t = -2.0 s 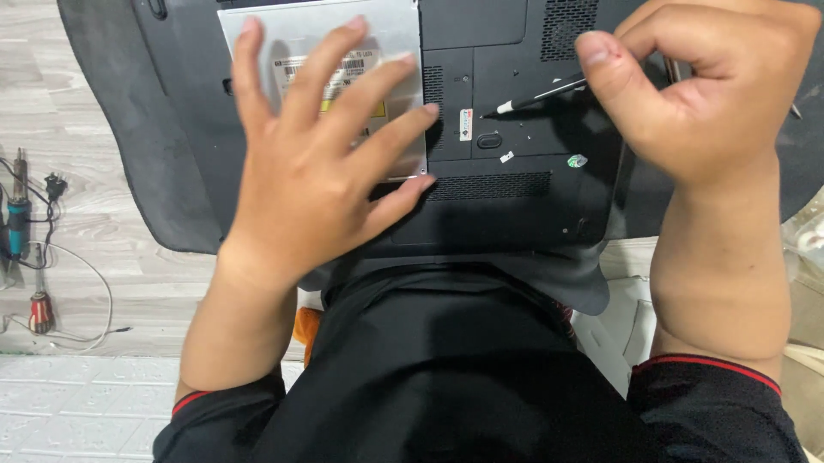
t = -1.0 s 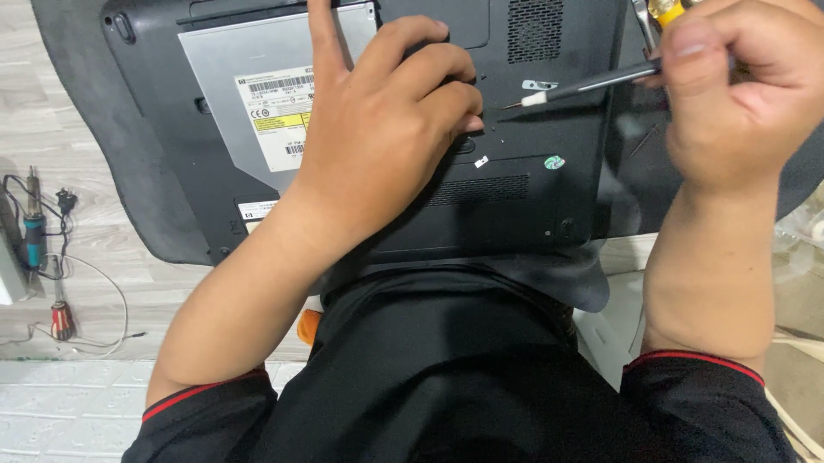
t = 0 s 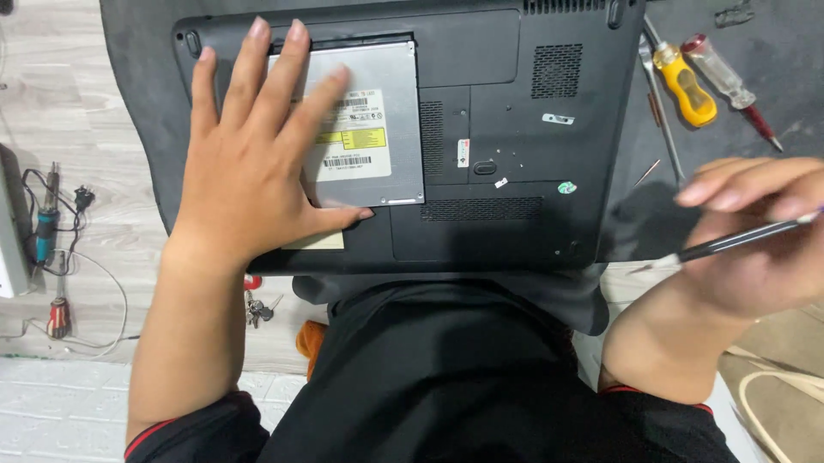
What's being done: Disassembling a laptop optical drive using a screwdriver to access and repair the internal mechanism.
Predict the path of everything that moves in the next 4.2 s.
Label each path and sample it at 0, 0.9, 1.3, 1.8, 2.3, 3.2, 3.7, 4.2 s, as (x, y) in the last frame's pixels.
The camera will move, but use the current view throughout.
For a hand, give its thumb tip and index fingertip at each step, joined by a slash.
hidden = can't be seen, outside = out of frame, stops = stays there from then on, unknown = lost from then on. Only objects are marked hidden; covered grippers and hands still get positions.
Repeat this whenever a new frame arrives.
silver optical drive: (345, 126) (413, 262) (434, 277) (465, 295) (489, 309) (482, 360) (470, 366) (454, 346)
black precision screwdriver with blue cap: (734, 239) (538, 244) hidden hidden hidden (591, 340) (561, 364) (551, 337)
left hand: (381, 215)/(342, 70) (405, 377)/(300, 300) (362, 278)/(393, 236) (415, 323)/(424, 271) (438, 354)/(463, 282) (425, 349)/(433, 327) (436, 367)/(443, 353) (407, 327)/(403, 308)
right hand: outside/(772, 213) (489, 255)/(477, 198) (501, 279)/(494, 235) (524, 298)/(520, 256) (557, 288)/(539, 249) (545, 347)/(545, 321) (509, 368)/(515, 351) (493, 341)/(491, 297)

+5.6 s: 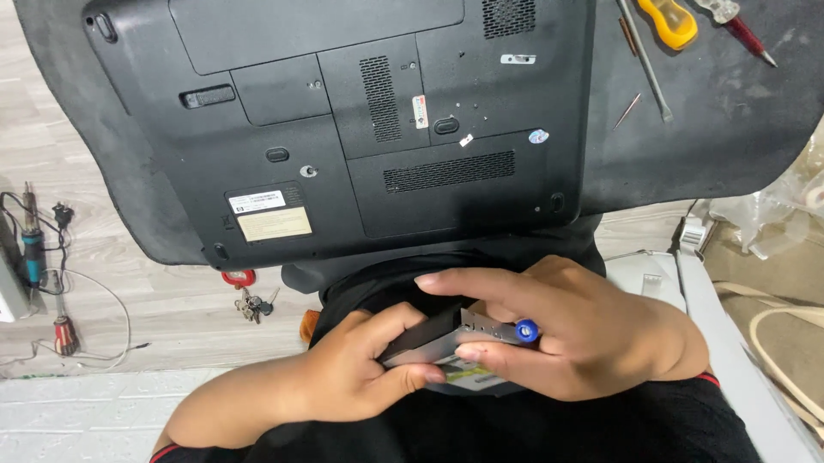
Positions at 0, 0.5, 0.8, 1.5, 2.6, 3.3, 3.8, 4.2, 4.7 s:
silver optical drive: (461, 350) (463, 359) (460, 348) (467, 347) (421, 312) (273, 177) (302, 186) (290, 256) (284, 284)
black precision screwdriver with blue cap: (525, 331) (526, 321) (520, 319) (590, 334) (561, 310) (531, 192) (494, 259) (444, 350) (456, 347)
left hand: (435, 375)/(432, 339) (434, 381)/(423, 353) (436, 371)/(419, 348) (405, 369)/(401, 326) (371, 323)/(380, 287) (240, 195)/(237, 159) (244, 199)/(231, 105) (248, 383)/(225, 383) (196, 399)/(227, 376)
right hand: (470, 355)/(427, 277) (467, 356)/(424, 270) (467, 346)/(424, 269) (509, 355)/(494, 316) (475, 333)/(471, 265) (485, 166)/(486, 146) (335, 278)/(305, 250) (374, 309)/(354, 293) (387, 310)/(363, 291)

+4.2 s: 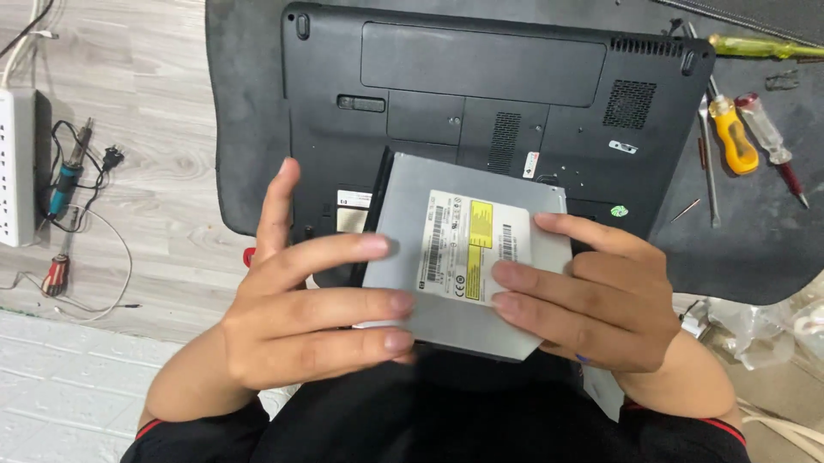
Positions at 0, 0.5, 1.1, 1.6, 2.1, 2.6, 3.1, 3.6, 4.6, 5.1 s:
silver optical drive: (463, 251) (460, 272) (456, 271) (459, 262) (450, 259) (419, 239) (434, 276) (433, 284) (433, 272) (436, 276)
black precision screwdriver with blue cap: (583, 358) (589, 359) (587, 346) (605, 334) (622, 322) (637, 311) (597, 309) (592, 331) (536, 295) (539, 302)
left hand: (404, 347)/(400, 340) (390, 345)/(405, 334) (405, 327)/(409, 332) (392, 370)/(392, 343) (394, 296)/(414, 250) (372, 276)/(373, 222) (380, 309)/(372, 282) (382, 306)/(362, 299) (400, 300)/(382, 266) (398, 303)/(386, 261)
right hand: (516, 312)/(502, 295) (527, 316)/(504, 296) (534, 295)/(504, 290) (495, 316)/(479, 310) (491, 328)/(465, 316) (568, 271)/(595, 263) (513, 307)/(511, 285) (509, 315)/(523, 321) (479, 292)/(481, 290) (478, 297)/(499, 307)

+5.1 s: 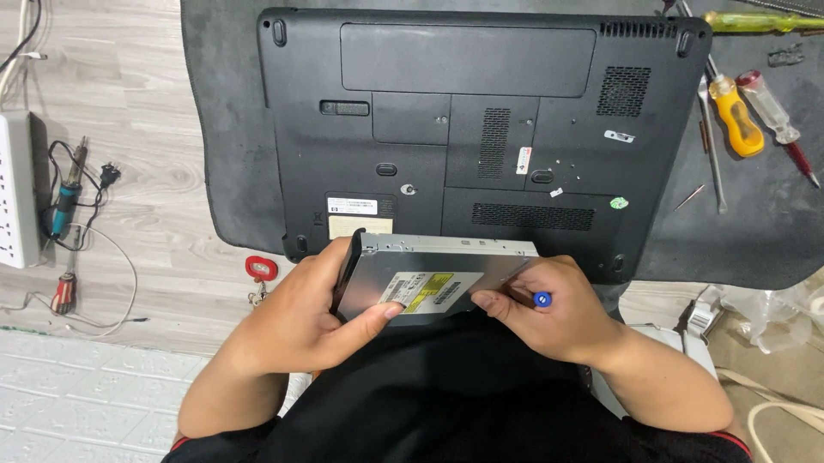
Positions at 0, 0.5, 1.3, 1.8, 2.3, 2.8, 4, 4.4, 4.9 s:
silver optical drive: (431, 279) (428, 258) (414, 235) (409, 228) (413, 219) (418, 189) (421, 175) (420, 181) (420, 182)
black precision screwdriver with blue cap: (539, 300) (537, 284) (504, 246) (587, 274) (614, 322) (684, 258) (651, 221) (625, 214) (664, 233)
left hand: (392, 311)/(378, 268) (397, 285)/(383, 221) (467, 299)/(476, 201) (457, 290)/(470, 193) (473, 311)/(473, 184) (484, 281)/(469, 158) (485, 261)/(470, 152) (488, 260)/(460, 163) (486, 260)/(462, 166)
right hand: (476, 298)/(499, 306) (477, 284)/(477, 279) (462, 249)/(484, 266) (526, 274)/(532, 283) (563, 304)/(545, 283) (769, 274)/(702, 269) (583, 181)/(597, 182) (579, 164)/(585, 183) (626, 186)/(624, 194)

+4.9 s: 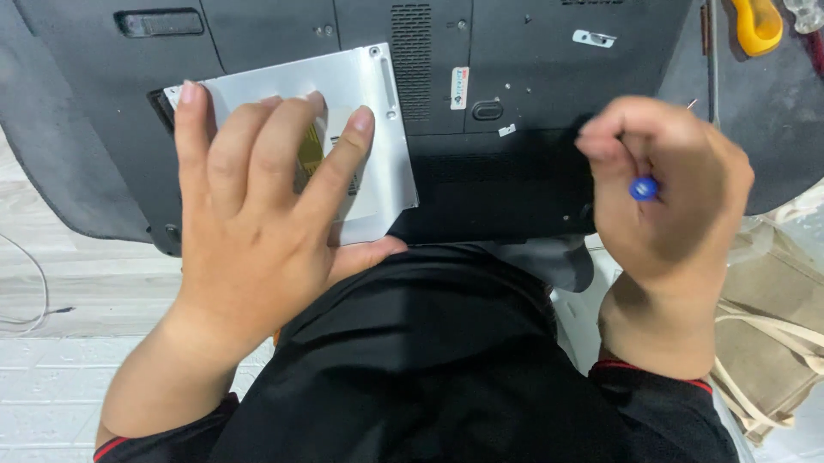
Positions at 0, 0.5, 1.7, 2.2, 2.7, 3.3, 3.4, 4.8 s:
black precision screwdriver with blue cap: (642, 186) (621, 251) (506, 269) (458, 259) (473, 242) (545, 256) (511, 276) (462, 277)
left hand: (404, 260)/(361, 118) (395, 250)/(362, 122) (397, 262)/(357, 128) (393, 248)/(355, 126) (396, 243)/(355, 126) (396, 239)/(353, 126) (390, 242)/(354, 125) (374, 251)/(352, 123)
right hand: (595, 123)/(592, 134) (596, 206)/(574, 206) (475, 210)/(456, 219) (446, 190)/(414, 211) (415, 197)/(415, 197) (465, 217)/(477, 217) (441, 227)/(446, 231) (414, 206)/(405, 205)

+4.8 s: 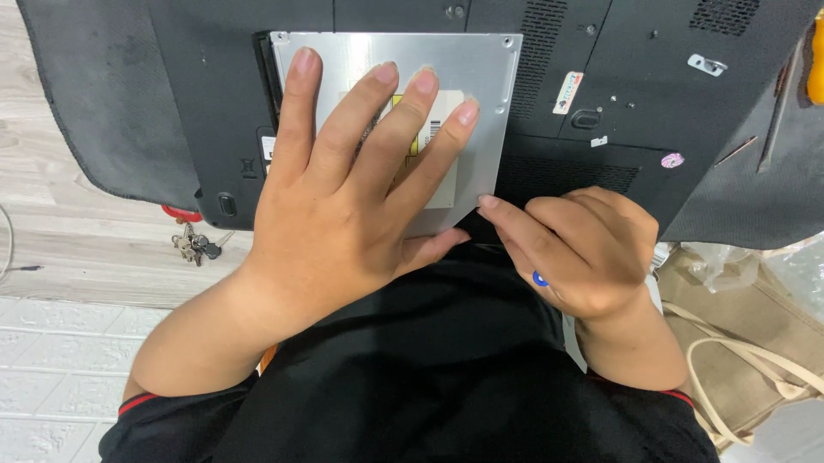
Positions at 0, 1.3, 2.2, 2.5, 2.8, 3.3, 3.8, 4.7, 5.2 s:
black precision screwdriver with blue cap: (541, 279) (565, 236) (556, 239) (550, 240) (547, 241) (555, 236) (553, 239) (551, 234) (511, 222)
left hand: (479, 244)/(469, 108) (491, 225)/(475, 124) (480, 248)/(471, 128) (465, 209)/(468, 213) (478, 218)/(477, 207) (481, 210)/(470, 197) (476, 203)/(461, 197) (476, 205)/(458, 191) (470, 205)/(459, 193)
right hand: (495, 201)/(488, 200) (564, 270)/(578, 263) (557, 273)/(571, 275) (543, 270)/(565, 281) (542, 272)/(557, 279) (555, 269)/(569, 269) (562, 281)/(568, 273) (567, 264)/(578, 268) (553, 281)/(501, 259)

